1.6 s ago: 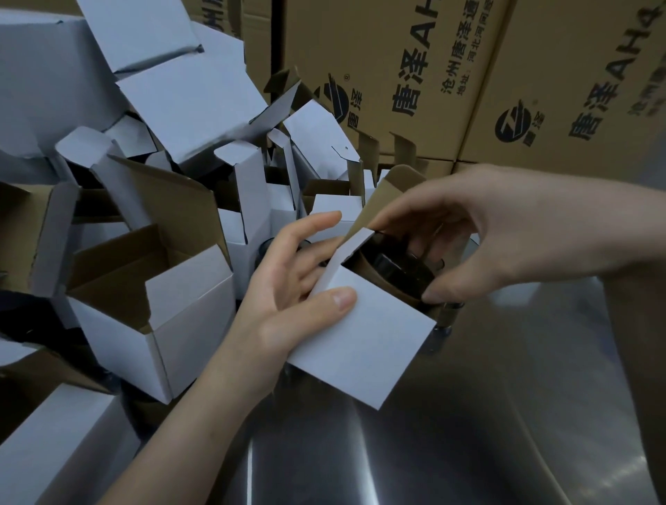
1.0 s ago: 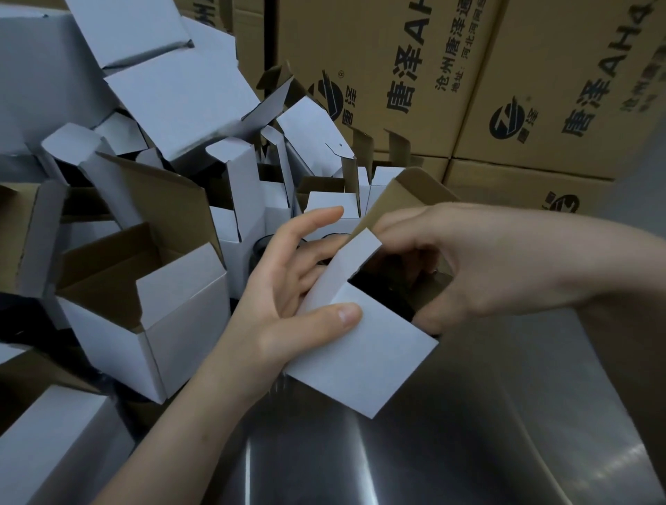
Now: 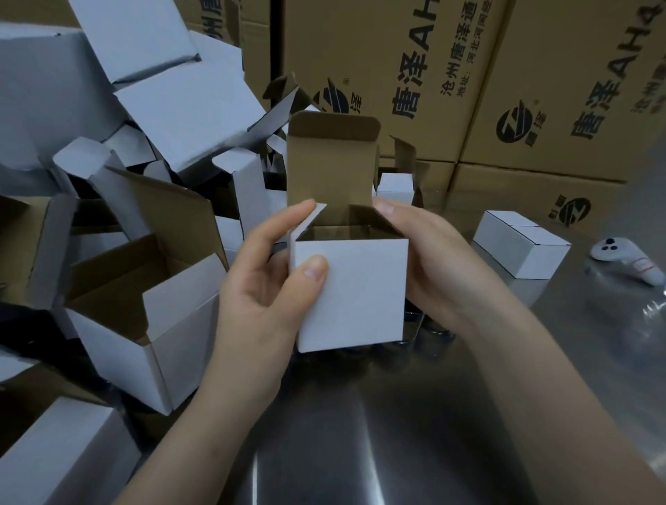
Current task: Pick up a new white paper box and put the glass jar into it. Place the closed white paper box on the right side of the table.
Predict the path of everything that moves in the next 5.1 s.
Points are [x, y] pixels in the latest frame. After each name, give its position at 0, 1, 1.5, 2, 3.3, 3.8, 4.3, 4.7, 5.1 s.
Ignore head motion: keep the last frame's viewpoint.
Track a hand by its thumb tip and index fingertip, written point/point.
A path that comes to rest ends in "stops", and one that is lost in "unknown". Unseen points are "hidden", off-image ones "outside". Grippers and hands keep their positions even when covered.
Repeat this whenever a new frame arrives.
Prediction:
white paper box: [350, 281] [366, 295] [367, 295] [371, 300] [355, 300] [341, 268] [431, 225] [572, 263] [551, 276]
left hand: [320, 262]/[316, 206] [333, 263]/[297, 200] [336, 267]/[316, 195] [341, 278]/[335, 226] [318, 261]/[330, 240] [330, 259]/[310, 214] [397, 319]/[349, 229] [410, 352]/[419, 346] [412, 365]/[419, 368]
right hand: [366, 204]/[336, 213] [398, 212]/[354, 216] [378, 239]/[366, 223] [382, 249]/[373, 248] [358, 275]/[365, 249] [355, 250]/[363, 201] [443, 233]/[469, 183] [565, 250]/[604, 229] [542, 269]/[573, 257]

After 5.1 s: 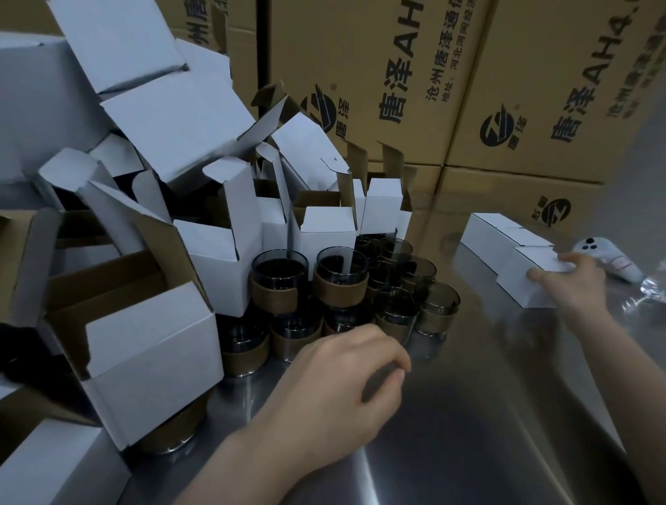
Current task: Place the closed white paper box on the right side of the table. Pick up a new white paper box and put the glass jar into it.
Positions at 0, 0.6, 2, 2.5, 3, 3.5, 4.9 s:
white paper box: [536, 276] [528, 263] [548, 265] stops
white paper box: [325, 227] [325, 227] [387, 193] [419, 271] [386, 311] [361, 296] [361, 305]
glass jar with brown sleeve: [341, 277] [341, 277] [341, 277] [341, 277] hidden hidden [375, 209]
left hand: [405, 369]/[412, 372] [400, 369]/[406, 372] [370, 334]/[384, 331] [346, 299]/[305, 218] [383, 327]/[321, 214] [360, 304]/[272, 217] [371, 320]/[310, 222]
right hand: [527, 270]/[556, 257] [525, 260]/[548, 251] [438, 150]/[420, 168] [443, 166]/[433, 163] [397, 193]/[364, 198] [340, 256]/[338, 227] [412, 217]/[380, 167]

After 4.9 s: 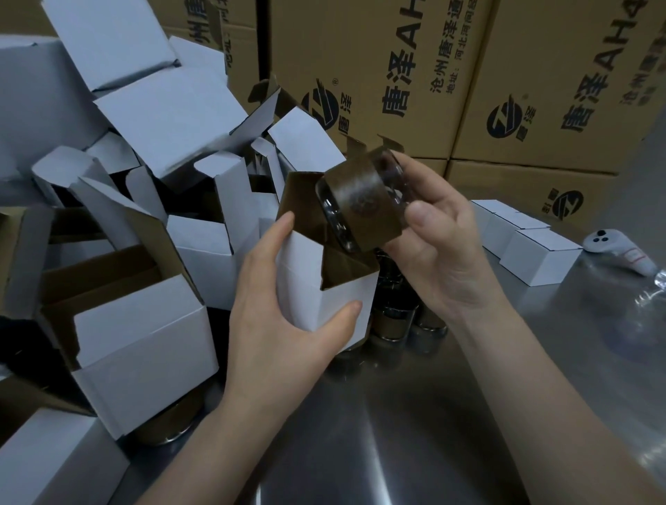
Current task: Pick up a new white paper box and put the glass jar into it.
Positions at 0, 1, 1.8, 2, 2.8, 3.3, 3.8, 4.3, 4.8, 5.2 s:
white paper box: [328, 292] [333, 312] [337, 316] [334, 307] [335, 312] [328, 305] [327, 303] [331, 305] [334, 306] [338, 309]
glass jar with brown sleeve: [364, 200] [347, 264] [353, 279] [334, 272] hidden hidden hidden hidden hidden hidden
left hand: [363, 312]/[300, 214] [349, 308]/[299, 202] [352, 311]/[309, 210] [343, 302]/[300, 218] [335, 290]/[325, 259] [322, 280]/[319, 239] [329, 287]/[274, 214] [330, 286]/[313, 231] [335, 285]/[323, 221] [334, 283]/[327, 241]
right hand: [398, 207]/[371, 158] [374, 281]/[332, 219] [375, 291]/[335, 247] [368, 219]/[348, 211] [345, 259]/[328, 232] [354, 266]/[312, 237] [340, 246]/[322, 233] [341, 256]/[323, 242] [345, 254]/[327, 243] [349, 260]/[340, 250]

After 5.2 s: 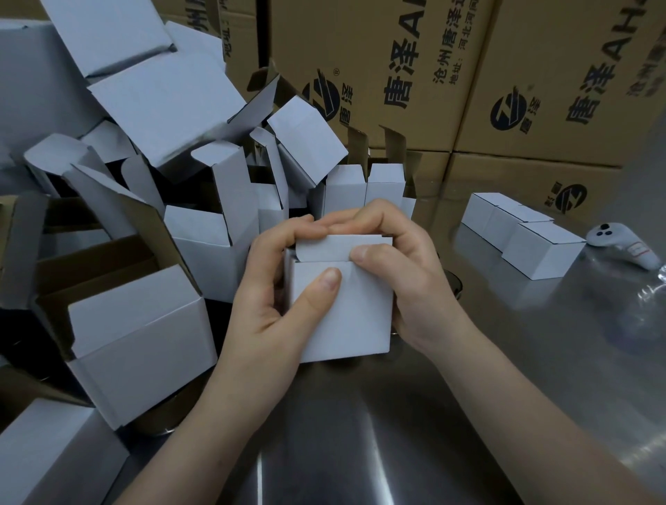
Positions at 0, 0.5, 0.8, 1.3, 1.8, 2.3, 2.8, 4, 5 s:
white paper box: [338, 300] [334, 304] [335, 308] [334, 311] [314, 283] [306, 278] [317, 276] [303, 275] [475, 196]
left hand: [334, 274]/[327, 231] [317, 267]/[308, 235] [317, 269]/[311, 243] [315, 270]/[309, 254] [305, 255]/[297, 220] [314, 264]/[290, 227] [324, 266]/[303, 237] [314, 258]/[273, 215] [378, 342]/[393, 348]
right hand: [349, 251]/[340, 240] [330, 272]/[325, 225] [328, 270]/[329, 234] [321, 276]/[329, 245] [371, 212]/[368, 227] [356, 222]/[342, 237] [352, 222]/[319, 213] [288, 342]/[283, 229] [466, 200]/[492, 162]

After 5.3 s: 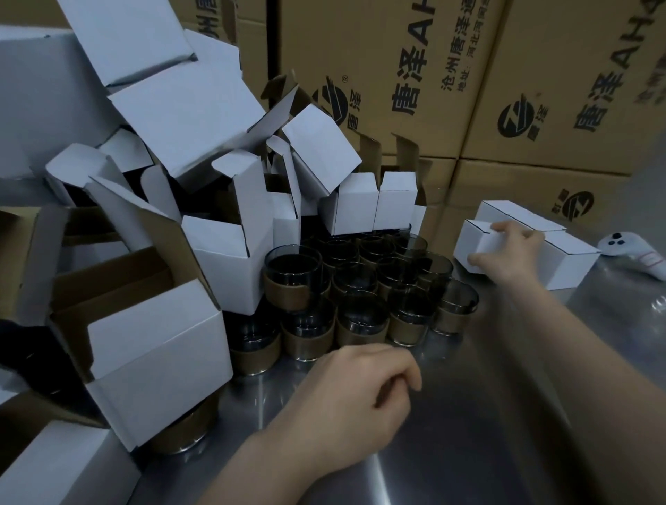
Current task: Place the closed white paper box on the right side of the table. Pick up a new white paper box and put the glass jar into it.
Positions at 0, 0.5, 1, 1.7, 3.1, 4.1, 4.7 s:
white paper box: [484, 247] [469, 231] [465, 221] [475, 223] stops
white paper box: [127, 39] [127, 39] [127, 39] [127, 39] outside [362, 356] [361, 407]
left hand: [403, 381]/[419, 388] [397, 380]/[416, 383] [393, 377]/[415, 376] [389, 370]/[412, 374] [381, 340]/[403, 331] [366, 319]/[366, 264] [374, 394]/[339, 341]
right hand: [469, 254]/[492, 228] [475, 241]/[487, 224] [464, 236]/[491, 207] [314, 25]/outside [218, 17]/outside [377, 392]/[375, 265] [467, 309]/[475, 268]

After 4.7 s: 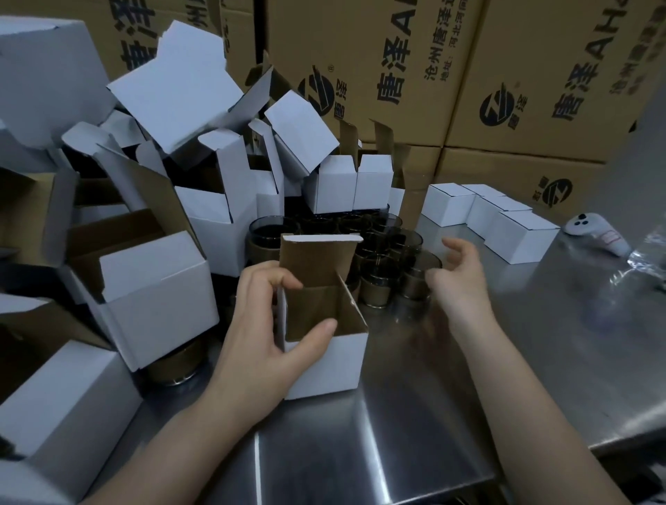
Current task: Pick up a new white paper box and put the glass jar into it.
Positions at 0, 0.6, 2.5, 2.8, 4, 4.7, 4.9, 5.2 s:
glass jar with brown sleeve: hidden [369, 233] [301, 274] [306, 278] [308, 299] [305, 307] [306, 307] [307, 312]
right hand: [431, 276]/[440, 240] [356, 236]/[350, 213] [328, 274]/[300, 225] [341, 278]/[293, 227] [296, 321]/[278, 272] [301, 329]/[277, 273] [300, 329]/[280, 275] [302, 330]/[280, 285]

